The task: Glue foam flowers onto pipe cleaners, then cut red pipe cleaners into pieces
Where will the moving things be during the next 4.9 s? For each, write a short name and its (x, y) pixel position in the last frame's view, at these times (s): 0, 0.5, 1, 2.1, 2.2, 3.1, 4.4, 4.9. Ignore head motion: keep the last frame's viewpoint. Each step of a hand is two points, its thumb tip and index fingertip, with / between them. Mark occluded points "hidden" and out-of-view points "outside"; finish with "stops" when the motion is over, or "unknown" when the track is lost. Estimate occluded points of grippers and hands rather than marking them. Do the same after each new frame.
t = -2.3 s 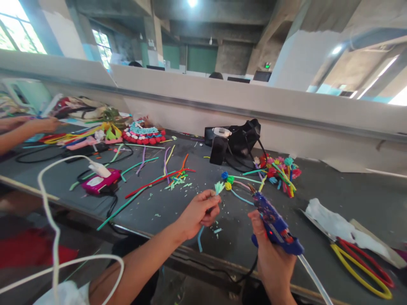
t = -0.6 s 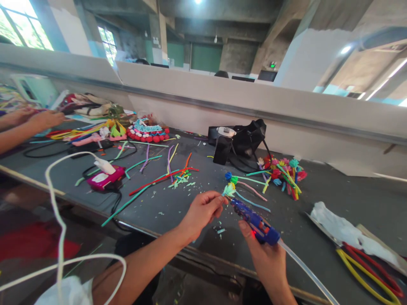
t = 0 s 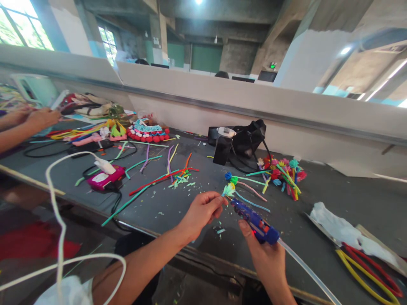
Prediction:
blue hot glue gun: (256, 222) (276, 226) (280, 224) (264, 220) (264, 220) (285, 224) (272, 224) (270, 225)
mint flower on light blue pipe cleaner: (227, 193) (201, 170) (196, 173) (231, 195) (230, 194) (232, 199) (244, 210) (244, 211)
left hand: (226, 197)/(228, 206) (204, 176)/(202, 181) (194, 185)/(195, 180) (238, 219)/(232, 211) (239, 219)/(232, 210) (240, 224)/(235, 213) (246, 217)/(242, 230) (247, 218)/(240, 231)
right hand: (241, 222)/(243, 227) (261, 224)/(255, 224) (264, 221)/(258, 223) (241, 216)/(244, 212) (240, 216)/(243, 213) (258, 212)/(261, 213) (254, 213)/(257, 217) (254, 214)/(256, 214)

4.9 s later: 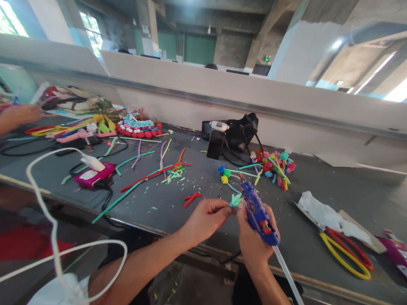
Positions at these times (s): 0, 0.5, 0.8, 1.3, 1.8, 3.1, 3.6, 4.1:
blue hot glue gun: (258, 214) (260, 217) (255, 214) (279, 216) (257, 215) (270, 209) (265, 209) (256, 213)
mint flower on light blue pipe cleaner: (234, 202) (232, 198) (233, 199) (231, 199) (231, 200) (228, 193) (225, 192) (231, 201)
left hand: (237, 208)/(231, 221) (228, 206)/(228, 218) (226, 211)/(231, 218) (227, 205)/(223, 217) (223, 210)/(228, 215) (225, 199)/(224, 210) (226, 196)/(227, 206) (225, 209)/(222, 219)
right hand: (244, 205)/(246, 205) (238, 205)/(246, 204) (237, 205)/(243, 208) (256, 203)/(260, 205) (238, 205)/(245, 203) (247, 202)/(252, 200) (243, 202)/(247, 203) (235, 207)/(242, 204)

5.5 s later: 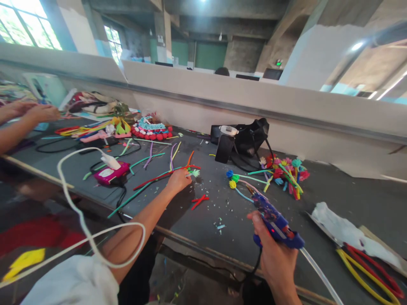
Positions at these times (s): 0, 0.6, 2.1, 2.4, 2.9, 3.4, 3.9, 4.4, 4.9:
blue hot glue gun: (275, 222) (262, 215) (255, 223) (255, 222) (256, 220) (257, 220) (274, 219) (265, 217) (275, 220)
mint flower on light blue pipe cleaner: (194, 174) (228, 189) (224, 188) (225, 189) (225, 190) (225, 190) (226, 188) (234, 197) (236, 197)
small mint green petal piece: hidden hidden (227, 198) (227, 200) (228, 201) (227, 201) (229, 201) (236, 207) (243, 213)
left hand: (190, 180)/(189, 182) (236, 206)/(227, 206) (228, 199)/(222, 206) (229, 200)/(222, 208) (230, 202)/(224, 209) (229, 201)/(222, 208) (232, 200)/(229, 209) (241, 207)/(236, 218) (244, 213)/(235, 218)
right hand: (255, 215)/(257, 214) (238, 210)/(243, 206) (239, 224)/(244, 225) (238, 224)/(245, 225) (240, 220)/(244, 220) (240, 221)/(244, 221) (246, 215)/(251, 215) (240, 212)/(245, 213) (247, 211)/(255, 216)

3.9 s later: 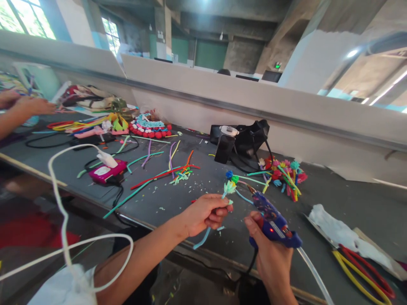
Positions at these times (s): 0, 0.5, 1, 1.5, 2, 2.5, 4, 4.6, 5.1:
blue hot glue gun: (275, 222) (267, 220) (277, 223) (279, 224) (272, 224) (264, 217) (263, 224) (261, 222) (257, 222)
mint flower on light blue pipe cleaner: (228, 190) (236, 199) (238, 199) (227, 191) (232, 197) (230, 193) (238, 207) stops
small mint green petal piece: (231, 202) (238, 209) (244, 215) (240, 203) (245, 210) hidden hidden hidden hidden
left hand: (234, 202)/(230, 211) (243, 210)/(238, 220) (247, 215)/(236, 220) (238, 208)/(234, 211) (244, 215)/(235, 218) (243, 213)/(238, 212) (237, 212)/(233, 215) (240, 215)/(232, 216) (239, 214)/(233, 219)

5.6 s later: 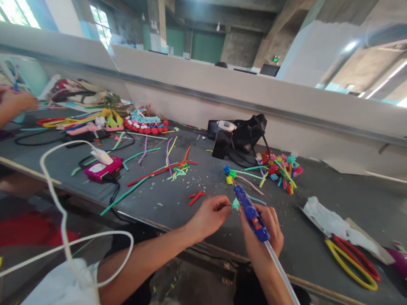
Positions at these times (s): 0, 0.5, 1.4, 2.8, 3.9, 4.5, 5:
blue hot glue gun: (251, 214) (260, 216) (259, 217) (265, 213) (248, 215) (247, 215) (265, 215)
mint flower on light blue pipe cleaner: (235, 205) (235, 204) (237, 204) (184, 163) (220, 186) (220, 187) (189, 158)
left hand: (234, 208)/(230, 214) (235, 208)/(230, 212) (240, 210)/(235, 215) (191, 168)/(185, 172) (221, 194)/(219, 197) (221, 194)/(217, 197) (195, 166)/(189, 168)
right hand: (243, 210)/(246, 209) (246, 207)/(253, 208) (245, 206)/(250, 207) (247, 210)/(247, 211) (233, 216)/(238, 220) (233, 216)/(237, 217) (250, 213)/(248, 221)

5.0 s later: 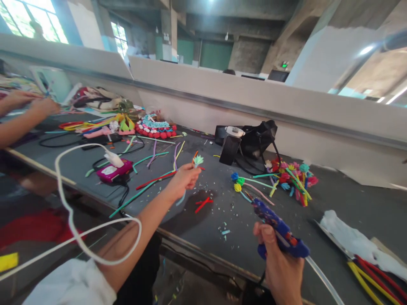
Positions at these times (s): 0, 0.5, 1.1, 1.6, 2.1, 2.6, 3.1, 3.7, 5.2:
blue hot glue gun: (279, 229) (284, 230) (286, 226) (272, 227) (274, 224) (291, 224) (272, 224) (268, 222) (261, 220)
mint flower on light blue pipe cleaner: (197, 163) (196, 169) (209, 170) (233, 197) (232, 195) (237, 200) (244, 208) (244, 209) (243, 212)
small mint green petal piece: hidden hidden (217, 177) (244, 209) (244, 212) (255, 212) hidden hidden hidden
left hand: (203, 171)/(197, 173) (198, 172)/(195, 171) (217, 180)/(206, 183) (244, 211)/(245, 215) (245, 210)/(235, 215) (238, 209)/(237, 214) (247, 215)/(234, 217) (248, 218)/(236, 219) (241, 220)/(237, 225)
right hand: (261, 225)/(258, 233) (268, 225)/(261, 232) (258, 219)/(264, 221) (244, 218)/(251, 216) (250, 215)/(253, 213) (262, 214)/(266, 214) (251, 214)/(257, 218) (251, 215)/(256, 218) (250, 218)/(255, 216)

